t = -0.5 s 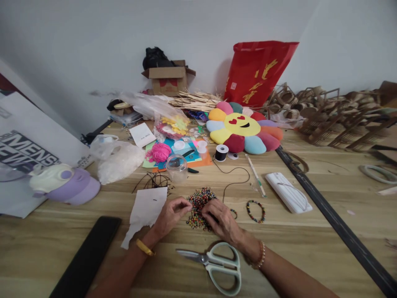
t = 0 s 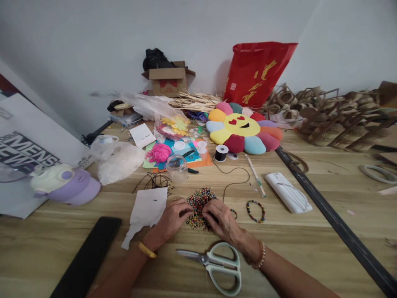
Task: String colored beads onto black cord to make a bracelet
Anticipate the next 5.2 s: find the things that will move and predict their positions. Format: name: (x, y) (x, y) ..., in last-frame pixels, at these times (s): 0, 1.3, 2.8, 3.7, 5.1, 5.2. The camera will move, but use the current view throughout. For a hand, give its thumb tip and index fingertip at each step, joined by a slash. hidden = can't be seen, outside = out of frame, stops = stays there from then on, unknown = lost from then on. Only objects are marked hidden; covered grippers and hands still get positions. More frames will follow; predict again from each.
left hand: (191, 212)/(194, 215) (194, 210)/(195, 211) (198, 217)/(196, 214) (197, 217)/(196, 215) (199, 219)/(196, 217) (199, 219)/(196, 217)

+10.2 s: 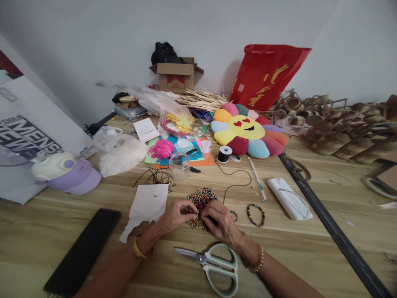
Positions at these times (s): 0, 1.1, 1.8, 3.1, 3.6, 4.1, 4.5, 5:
right hand: (203, 217)/(201, 221) (201, 218)/(200, 221) (200, 222)/(202, 223) (198, 222)/(198, 223) (215, 225)/(218, 224) (194, 221)/(197, 218) (196, 217)/(198, 219) (199, 218)/(197, 219)

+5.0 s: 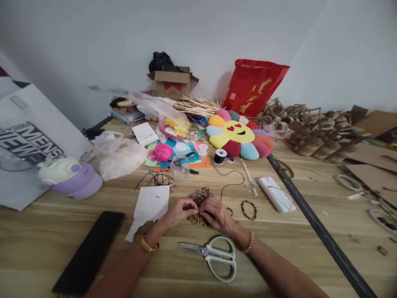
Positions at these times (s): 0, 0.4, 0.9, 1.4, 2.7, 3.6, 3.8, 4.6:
left hand: (199, 211)/(197, 213) (198, 210)/(197, 211) (194, 200)/(192, 201) (189, 197)/(189, 197) (191, 201)/(195, 192) (192, 210)/(196, 210) (193, 210)/(196, 211) (192, 208)/(194, 209)
right hand: (201, 213)/(199, 214) (202, 210)/(200, 211) (209, 199)/(206, 202) (207, 202)/(204, 202) (205, 204)/(202, 207) (203, 207)/(200, 210) stops

